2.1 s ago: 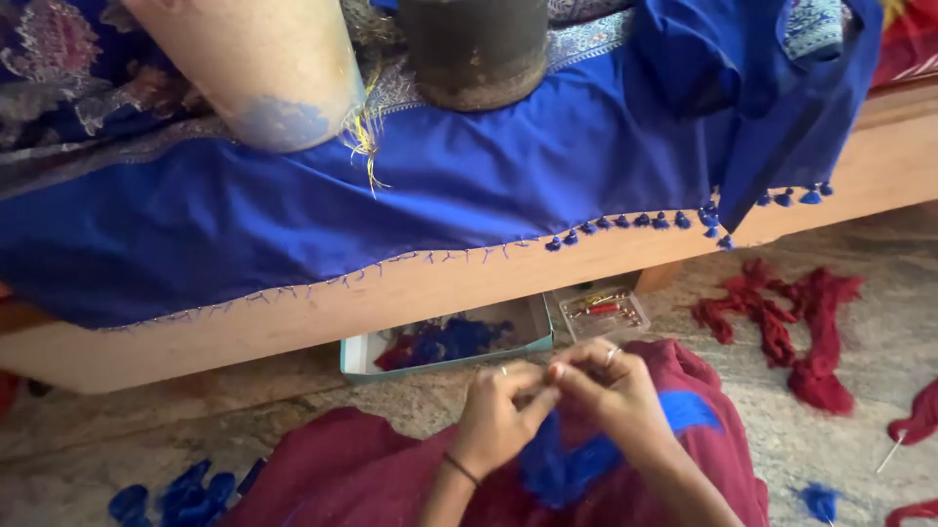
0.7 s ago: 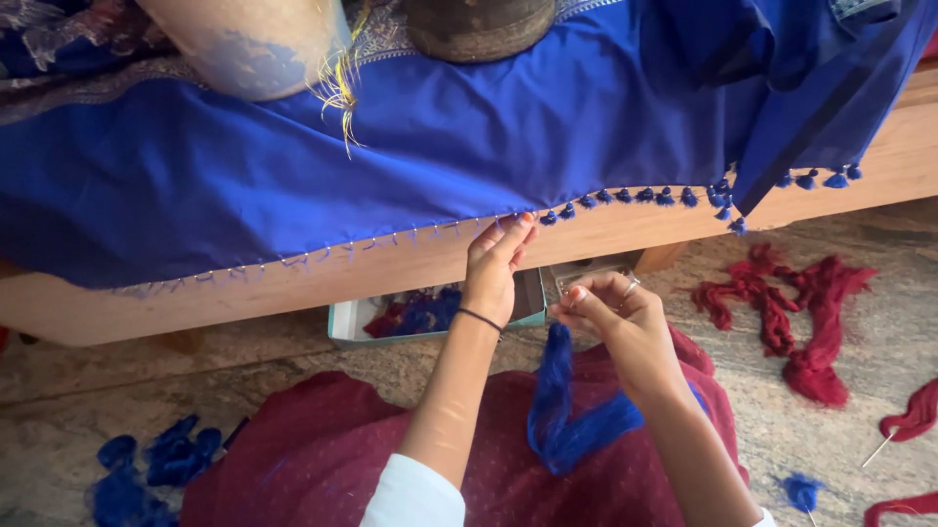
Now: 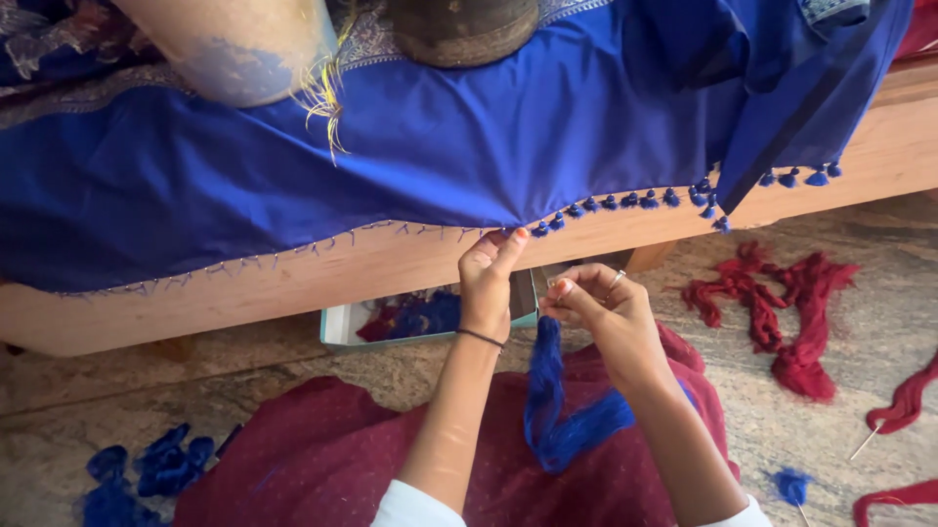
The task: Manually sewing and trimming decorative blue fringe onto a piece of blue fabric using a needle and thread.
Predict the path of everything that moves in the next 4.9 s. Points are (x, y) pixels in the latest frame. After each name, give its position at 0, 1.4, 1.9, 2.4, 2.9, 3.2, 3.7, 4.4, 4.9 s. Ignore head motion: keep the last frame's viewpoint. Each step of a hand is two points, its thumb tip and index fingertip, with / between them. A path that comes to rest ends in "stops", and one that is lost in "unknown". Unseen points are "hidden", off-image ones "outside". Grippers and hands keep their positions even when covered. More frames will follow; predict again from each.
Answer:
blue thread skein with needle: (554, 432) (567, 384) (559, 382) (564, 380) (571, 378) (569, 378) (565, 376) (564, 373) (558, 361)
right hand: (564, 285)/(559, 286) (541, 237)/(537, 228) (538, 237)/(532, 227) (542, 236)/(538, 228) (544, 233)/(537, 225) (542, 233)/(535, 225) (541, 235)/(535, 226) (538, 234)/(533, 226) (534, 232)/(529, 224)

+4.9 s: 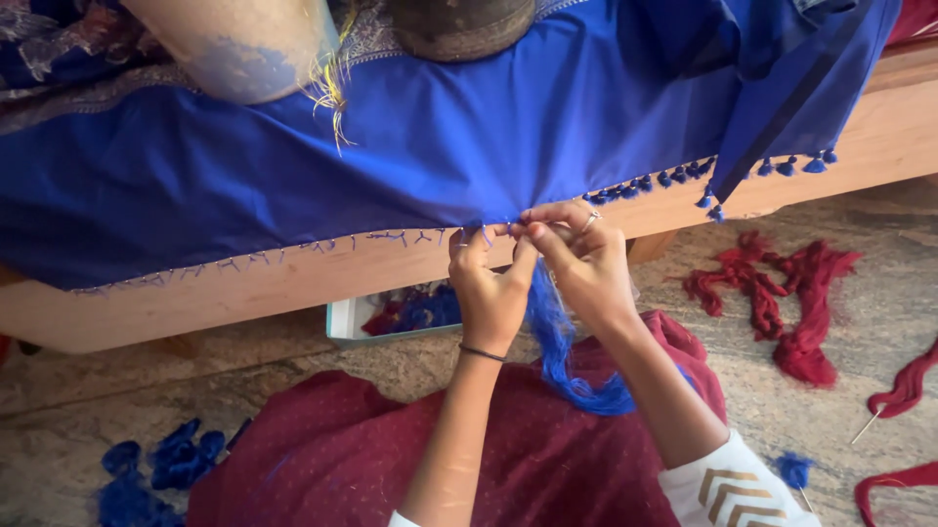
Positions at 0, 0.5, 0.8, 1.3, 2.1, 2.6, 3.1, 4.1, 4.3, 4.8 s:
blue thread skein with needle: (558, 359) (575, 375) (556, 361) (599, 350) (604, 316) (604, 320) (661, 378) (683, 384) (606, 332) (604, 336)
blue fabric with tassels: (451, 143) (460, 157) (450, 143) (442, 139) (434, 134) (445, 143) (453, 159) (463, 158) (452, 156) (467, 162)
left hand: (526, 239)/(518, 234) (549, 225)/(553, 212) (520, 197)/(530, 179) (528, 196)/(550, 199) (513, 226)/(532, 210) (521, 234)/(541, 213) (527, 242)/(548, 245) (526, 248)/(545, 229) (521, 250)/(541, 232) (524, 258)/(543, 236)
right hand: (532, 228)/(527, 220) (561, 195)/(567, 200) (527, 174)/(530, 166) (533, 175)/(539, 169) (527, 195)/(521, 188) (528, 200)/(526, 195) (551, 445)/(553, 429) (533, 350)/(542, 348) (538, 213)/(559, 186) (538, 213)/(526, 203)

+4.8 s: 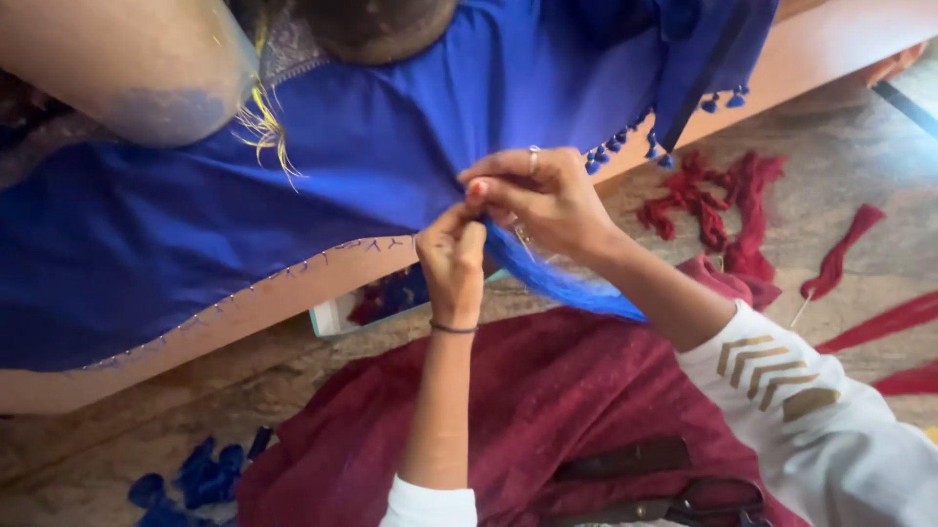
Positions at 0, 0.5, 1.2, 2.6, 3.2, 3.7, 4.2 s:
blue thread skein with needle: (560, 287) (559, 288) (493, 289) (443, 36) (461, 52) (676, 169) (516, 312)
blue fabric with tassels: (399, 146) (389, 150) (371, 122) (396, 121) (385, 117) stops
left hand: (475, 227)/(488, 203) (461, 212)/(481, 204) (470, 178)/(489, 161) (467, 204)/(487, 206) (460, 202)/(480, 199) (461, 193)/(451, 188) (474, 196)/(462, 207)
right hand: (478, 186)/(465, 177) (456, 184)/(445, 174) (459, 157)/(453, 149) outside (598, 430)/(590, 429) unknown

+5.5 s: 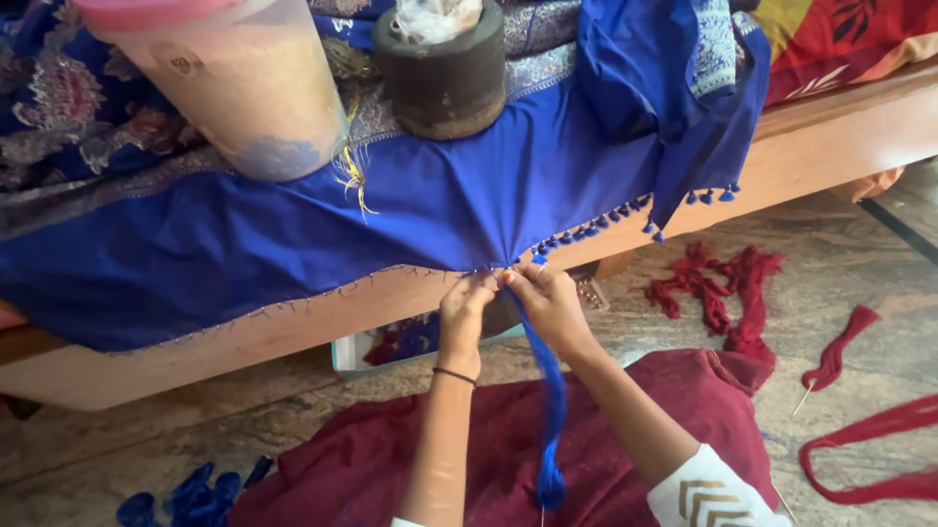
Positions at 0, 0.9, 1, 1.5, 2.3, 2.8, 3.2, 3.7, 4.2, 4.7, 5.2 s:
dark thread snips: outside outside outside outside (592, 393) (563, 303) (591, 289) (596, 338) (611, 420) stops
left hand: (487, 289)/(486, 271) (509, 285)/(506, 273) (500, 278)/(499, 273) (511, 267)/(522, 266) (504, 260)/(521, 263) (506, 266)/(521, 272) (517, 267)/(523, 263) (512, 272)/(526, 279) (508, 286)/(519, 284) (514, 284)/(523, 283) (512, 285)/(509, 282)
right hand: (508, 276)/(501, 281) (512, 279)/(501, 282) (512, 285)/(499, 283) (554, 334)/(548, 313) (626, 353)/(599, 344) (592, 306)/(572, 288) (583, 277)/(567, 279) (601, 348)/(589, 346) (546, 299)/(537, 291) (514, 294)/(502, 294) (511, 266)/(502, 267)

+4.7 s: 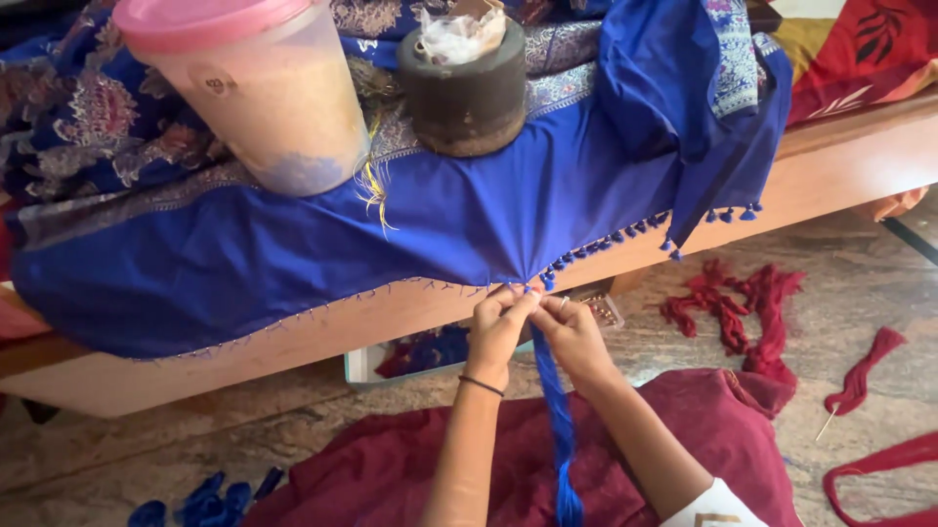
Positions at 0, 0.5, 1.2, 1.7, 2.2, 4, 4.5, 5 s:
blue thread skein with needle: (557, 410) (553, 404) (554, 398) (556, 398) (560, 414) (565, 398) (572, 382) (565, 397)
blue fabric with tassels: (469, 220) (465, 216) (470, 212) (469, 203) (477, 185) (486, 207) stops
left hand: (531, 298)/(540, 296) (528, 299)/(525, 295) (531, 284)/(534, 287) (531, 284)/(532, 282) (518, 288)/(498, 278) (528, 286)/(535, 286) stops
right hand: (531, 308)/(518, 307) (528, 279)/(519, 280) (531, 300)/(518, 296) (542, 257)/(541, 236) (429, 213)/(427, 205) unknown

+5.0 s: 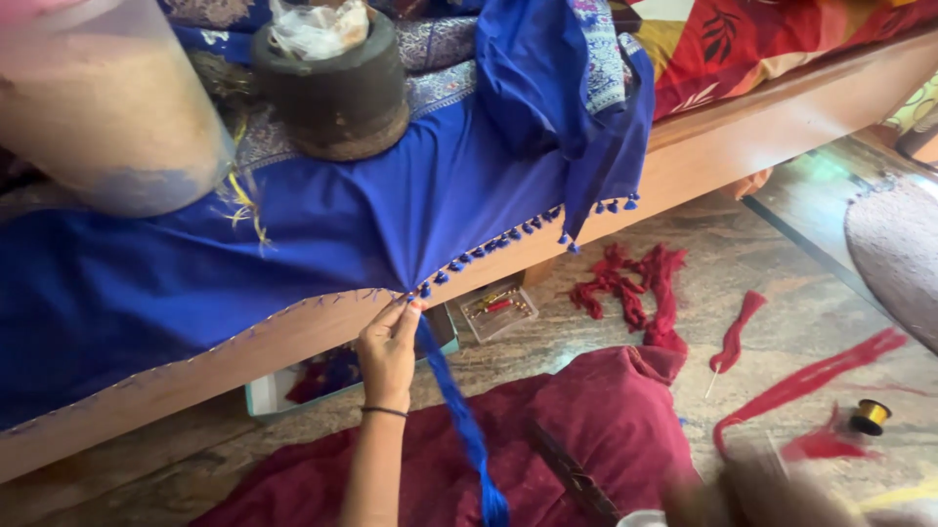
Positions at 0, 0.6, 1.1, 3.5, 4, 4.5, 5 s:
blue thread skein with needle: (462, 417) (458, 410) (463, 405) (464, 385) (462, 390) (477, 387) (465, 391)
blue fabric with tassels: (359, 227) (348, 226) (356, 217) (348, 206) (356, 204) (368, 206) (355, 210)
left hand: (414, 303)/(422, 301) (407, 301)/(413, 304) (411, 293)/(417, 292) (408, 285)/(411, 284) (413, 284)/(418, 282) (426, 282)/(428, 278) (418, 284)/(423, 282)

